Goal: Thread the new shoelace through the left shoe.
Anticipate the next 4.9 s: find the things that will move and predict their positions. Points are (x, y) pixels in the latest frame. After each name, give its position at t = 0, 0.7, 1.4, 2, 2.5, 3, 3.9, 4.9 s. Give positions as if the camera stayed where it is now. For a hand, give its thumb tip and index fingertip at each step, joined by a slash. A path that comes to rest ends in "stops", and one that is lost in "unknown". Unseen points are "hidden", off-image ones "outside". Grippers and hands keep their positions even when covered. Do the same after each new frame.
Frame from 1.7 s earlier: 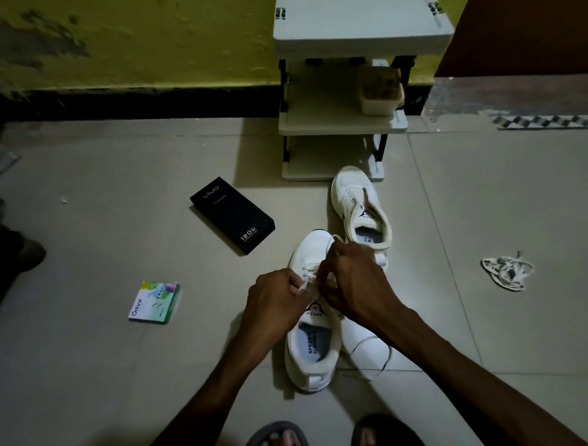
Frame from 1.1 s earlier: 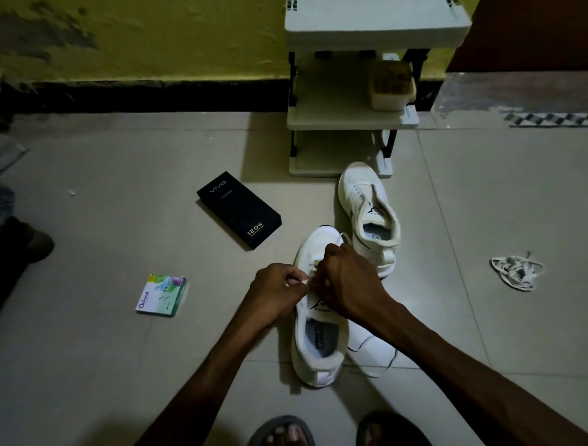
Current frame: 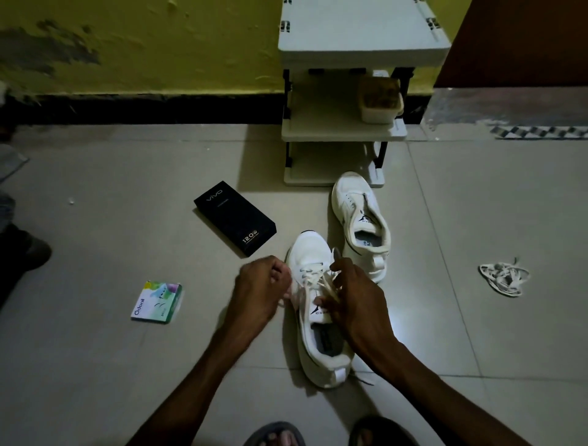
white shoelace: (314, 279) (317, 276) (309, 270) (326, 280) (336, 288) (333, 285) (324, 280) (330, 279)
left hand: (284, 269)/(288, 277) (306, 278)/(289, 295) (268, 217)/(279, 210) (313, 283)/(318, 252) (331, 295)/(323, 247) (325, 295)/(318, 244) (304, 266)/(304, 229) (316, 296)/(309, 272)
right hand: (321, 295)/(330, 262) (318, 295)/(335, 275) (320, 297)/(335, 288) (339, 298)/(341, 298) (335, 296)/(339, 297) (337, 294)/(329, 295) (341, 270)/(350, 291) (358, 288)/(374, 313)

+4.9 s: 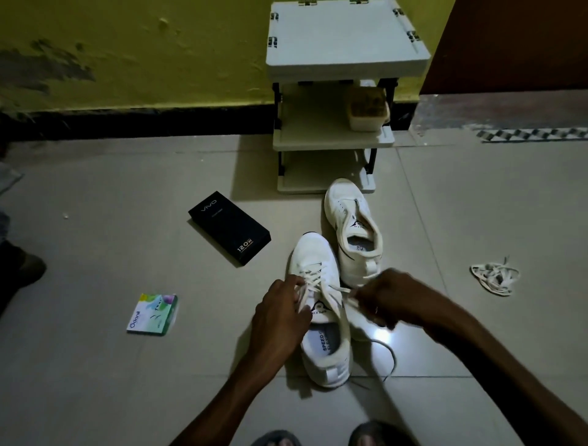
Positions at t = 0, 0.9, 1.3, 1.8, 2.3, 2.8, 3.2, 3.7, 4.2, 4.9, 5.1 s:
white shoelace: (323, 285) (334, 280) (328, 278) (325, 270) (311, 282) (304, 281) (303, 280) (304, 281) (306, 283) (302, 285) (298, 281)
left hand: (311, 303)/(304, 278) (335, 258)/(339, 254) (313, 235)/(309, 218) (302, 274)/(318, 265) (315, 281)/(303, 273) (292, 297)/(297, 298) (296, 295)/(299, 295) (297, 293)/(298, 295) (297, 292)/(299, 299) (252, 239)/(255, 238) (246, 200)/(243, 196)
right hand: (351, 293)/(367, 317) (341, 246)/(356, 274) (339, 277)/(353, 295) (345, 254)/(354, 236) (320, 283)/(318, 284) (306, 302)/(317, 296) (310, 298)/(315, 289) (311, 297)/(314, 296) (316, 305)/(316, 297) (327, 308)/(329, 299) (321, 306)/(325, 301)

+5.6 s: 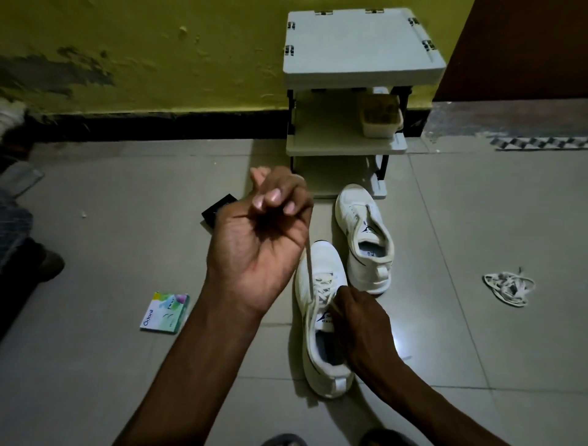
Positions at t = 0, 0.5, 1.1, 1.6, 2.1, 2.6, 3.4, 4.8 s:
white shoelace: (317, 283) (319, 285) (327, 287) (333, 293) (332, 292) (331, 293) (353, 286) (337, 296)
left hand: (289, 196)/(263, 176) (291, 154)/(292, 146) (333, 296)/(338, 295) (343, 307)/(335, 283) (343, 310)/(330, 281) (343, 305)/(328, 278) (332, 304)/(334, 273) (325, 307)/(320, 298)
right hand: (331, 325)/(340, 315) (329, 319)/(344, 311) (338, 312)/(344, 312) (346, 313)/(348, 311) (344, 314)/(347, 311) (344, 314)/(342, 307) (394, 216)/(391, 209) (389, 349)/(388, 356)

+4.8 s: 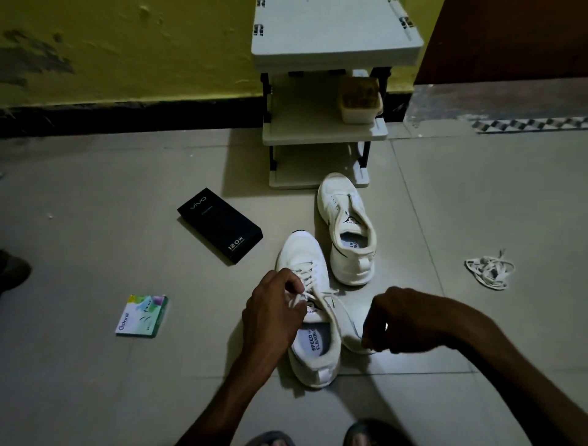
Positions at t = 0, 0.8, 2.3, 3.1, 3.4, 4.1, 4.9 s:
white shoelace: (318, 291) (315, 291) (314, 274) (304, 286) (301, 281) stops
left hand: (307, 302)/(300, 294) (298, 283)/(306, 280) (299, 276)/(308, 267) (309, 302)/(297, 295) (296, 300)/(293, 298) (288, 297)/(297, 291) (292, 304)/(294, 301)
right hand: (370, 343)/(370, 349) (332, 293)/(340, 300) (336, 256)/(347, 246) (312, 300)/(316, 298) (302, 304)/(308, 297) (314, 335)/(314, 321) (301, 304)/(305, 296)

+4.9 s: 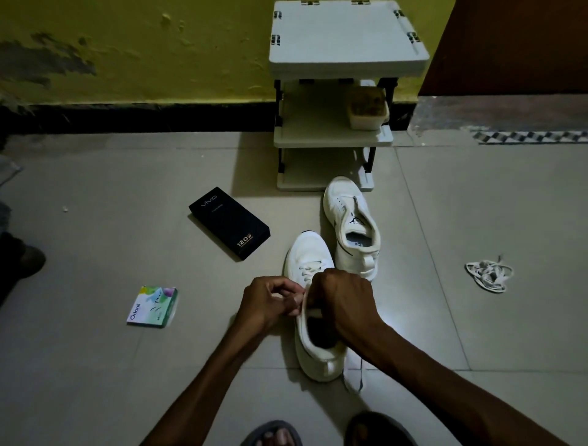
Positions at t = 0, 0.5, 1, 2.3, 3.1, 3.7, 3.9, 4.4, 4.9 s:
white shoelace: (310, 274) (312, 274) (312, 279) (319, 271) (321, 280) (320, 280) (319, 277) (326, 283) (324, 279)
left hand: (300, 297)/(302, 295) (308, 294)/(308, 295) (305, 293)/(307, 294) (300, 191)/(302, 188) (335, 290)/(322, 257) (335, 294)/(323, 271) (332, 297)/(319, 276) (339, 295)/(321, 263) (334, 297)/(303, 243)
right hand: (308, 297)/(312, 290) (320, 327)/(327, 308) (310, 300)/(318, 301) (321, 309)/(336, 292) (336, 305)/(340, 301) (331, 309)/(337, 299) (331, 306)/(336, 294) (331, 302)/(332, 296) (339, 295)/(339, 297)

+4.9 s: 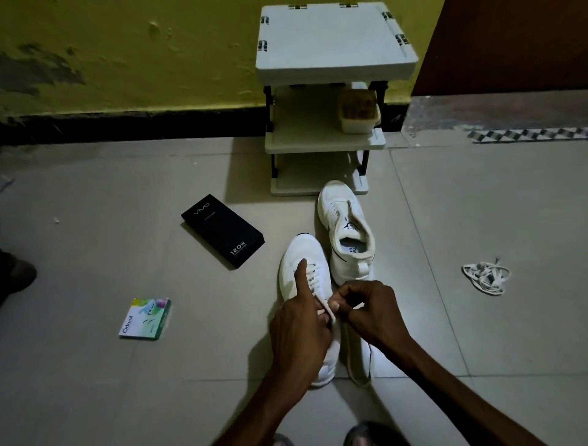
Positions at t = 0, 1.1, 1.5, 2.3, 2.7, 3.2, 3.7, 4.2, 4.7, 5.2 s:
white shoelace: (317, 288) (313, 288) (316, 285) (315, 288) (314, 286) (313, 285) (315, 284) (319, 288) (339, 283) (330, 276)
left hand: (327, 306)/(294, 252) (317, 315)/(297, 278) (311, 313)/(299, 284) (311, 299)/(301, 278) (312, 301)/(303, 276) (310, 300)/(304, 295) (310, 285)/(305, 288) (310, 304)/(309, 281) (359, 278)/(332, 278) (332, 243)/(332, 253)
right hand: (333, 303)/(332, 305) (331, 297)/(345, 304) (351, 266)/(365, 280) (323, 301)/(331, 293) (327, 300)/(325, 286) (330, 297)/(330, 286) (325, 299)/(337, 301) (342, 288)/(345, 281) (336, 255)/(351, 288) (321, 302)/(330, 290)

